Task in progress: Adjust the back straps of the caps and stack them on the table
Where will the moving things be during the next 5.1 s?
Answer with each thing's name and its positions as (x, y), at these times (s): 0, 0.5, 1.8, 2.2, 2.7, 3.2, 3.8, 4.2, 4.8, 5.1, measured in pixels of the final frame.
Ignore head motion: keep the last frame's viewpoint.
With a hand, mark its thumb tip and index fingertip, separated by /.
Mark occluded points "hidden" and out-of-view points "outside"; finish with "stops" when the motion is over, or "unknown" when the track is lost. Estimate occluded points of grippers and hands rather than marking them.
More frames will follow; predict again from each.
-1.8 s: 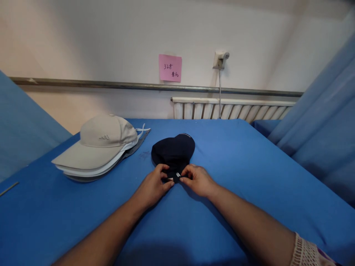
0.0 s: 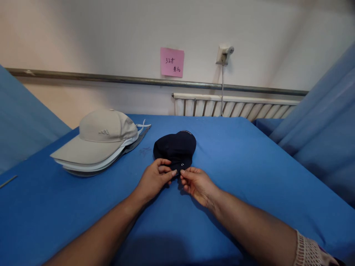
left hand: (178, 172)/(171, 165) (173, 169)/(169, 165) (179, 172)/(172, 165) (177, 172)/(171, 166) (176, 172)/(168, 166) (175, 168)/(167, 159) (176, 171)/(180, 161) (171, 163)/(172, 159) (169, 162)/(171, 160) (175, 172)/(174, 162)
right hand: (180, 171)/(184, 173) (181, 171)/(184, 174) (180, 169)/(183, 174) (174, 175)/(180, 177) (182, 166)/(184, 170) (188, 161)/(191, 165) (187, 161)/(188, 166) (180, 169)/(176, 163) (176, 172)/(173, 168) (179, 169)/(175, 168)

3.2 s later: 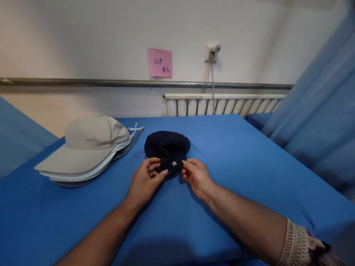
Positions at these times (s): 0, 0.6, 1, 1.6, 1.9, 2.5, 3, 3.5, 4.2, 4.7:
navy baseball cap: (167, 149) (166, 151) (167, 149) (167, 154) (167, 154) (167, 154) (167, 154) (165, 152) (165, 157) (162, 156)
left hand: (168, 170)/(160, 162) (170, 174)/(174, 163) (164, 166)/(166, 162) (162, 165)/(164, 163) (169, 175)/(168, 164) (169, 173)/(170, 168) (169, 175)/(166, 168) (162, 175)/(166, 171) (168, 180)/(165, 184) (165, 174)/(160, 176)
right hand: (182, 162)/(185, 166) (180, 163)/(182, 167) (174, 171)/(169, 165) (170, 175)/(167, 170) (173, 171)/(169, 171) (174, 170)/(174, 176) (172, 172)/(174, 176) (174, 175)/(171, 175) (177, 184)/(173, 187) (179, 178)/(170, 178)

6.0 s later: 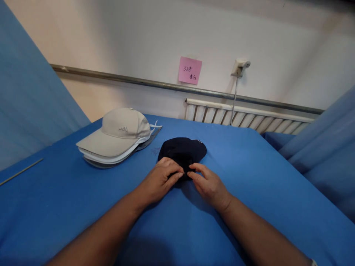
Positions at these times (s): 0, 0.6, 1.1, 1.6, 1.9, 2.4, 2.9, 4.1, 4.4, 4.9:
left hand: (183, 174)/(185, 176) (182, 174)/(184, 172) (182, 175)/(181, 176) (182, 179)/(182, 182) (181, 184)/(182, 187) (179, 179)/(181, 181) (182, 181)/(184, 181) (178, 180)/(184, 182) (179, 180)/(185, 183) (184, 182)/(187, 175)
right hand: (194, 179)/(185, 174) (195, 178)/(186, 173) (195, 178)/(185, 173) (195, 180)/(186, 176) (194, 188)/(185, 184) (197, 185)/(187, 180) (196, 184)/(184, 179) (196, 185)/(185, 179) (195, 185)/(185, 180) (196, 181)/(189, 176)

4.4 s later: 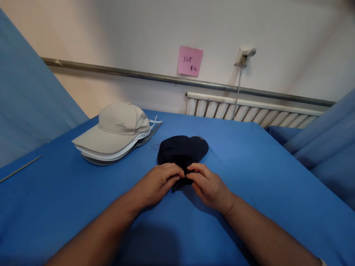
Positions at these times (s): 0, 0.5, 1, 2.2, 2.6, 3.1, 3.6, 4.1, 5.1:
left hand: (179, 178)/(185, 181) (184, 180)/(187, 172) (185, 175)/(190, 172) (189, 173)/(185, 169) (189, 173)/(185, 169) (189, 174)/(185, 169) (189, 175)/(185, 170) (188, 173)/(182, 171) (184, 171)/(181, 166)
right hand: (196, 182)/(185, 178) (197, 178)/(189, 173) (193, 177)/(189, 175) (193, 173)/(195, 171) (191, 174)/(191, 176) (190, 175)/(192, 178) (193, 168)/(198, 175) (195, 175)/(198, 179) (195, 172)/(192, 171)

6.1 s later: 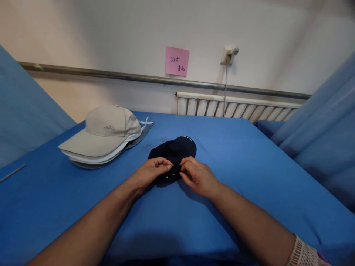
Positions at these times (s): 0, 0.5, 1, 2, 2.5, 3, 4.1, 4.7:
navy baseball cap: (173, 154) (172, 154) (173, 152) (173, 150) (175, 151) (176, 153) (179, 160) (179, 165)
left hand: (174, 168)/(172, 167) (176, 172)/(173, 166) (174, 173)/(175, 165) (162, 170)/(166, 166) (166, 171)/(165, 167) (161, 163)/(159, 162) (168, 166)/(171, 159) (182, 153)/(180, 149)
right hand: (183, 175)/(180, 174) (180, 174)/(180, 171) (184, 169)/(185, 167) (192, 164)/(193, 165) (195, 162)/(199, 165) (190, 168)/(191, 161) (194, 175)/(188, 175) (189, 176)/(195, 178)

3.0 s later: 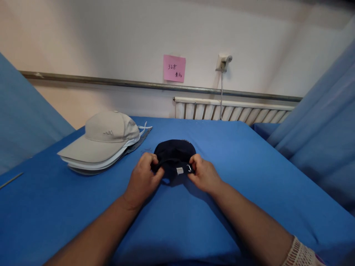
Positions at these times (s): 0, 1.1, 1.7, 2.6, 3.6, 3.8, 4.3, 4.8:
navy baseball cap: (175, 157) (178, 164) (179, 169) (184, 166) stops
left hand: (160, 168)/(158, 167) (167, 170)/(171, 163) (181, 157)/(179, 153) (171, 168)/(167, 169) (179, 170)/(179, 164) (170, 161)/(170, 158) (175, 169)/(177, 163) (181, 165)/(181, 159)
right hand: (190, 171)/(190, 165) (193, 179)/(187, 179) (189, 180)/(194, 181) (194, 161)/(198, 169) (190, 164)/(192, 171) (195, 159)/(194, 168) (195, 161)/(195, 165) (188, 165)/(186, 162)

